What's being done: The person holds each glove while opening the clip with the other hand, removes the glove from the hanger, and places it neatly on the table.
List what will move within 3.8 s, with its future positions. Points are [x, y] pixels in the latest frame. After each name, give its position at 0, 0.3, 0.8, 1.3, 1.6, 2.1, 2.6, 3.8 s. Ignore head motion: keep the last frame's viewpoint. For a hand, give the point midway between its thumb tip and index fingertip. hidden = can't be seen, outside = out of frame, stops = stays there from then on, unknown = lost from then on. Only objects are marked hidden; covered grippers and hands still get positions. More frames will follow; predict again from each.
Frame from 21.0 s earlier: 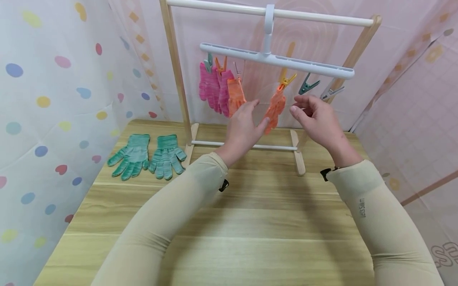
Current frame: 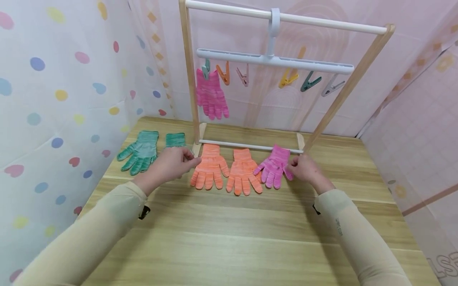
pink knit glove: [276, 166] [275, 167] [275, 168] [276, 171] [277, 172] [280, 172] [283, 174] hidden
left hand: [188, 162] [196, 172] [192, 177] [190, 182] [190, 182] [190, 182] [185, 176] unknown

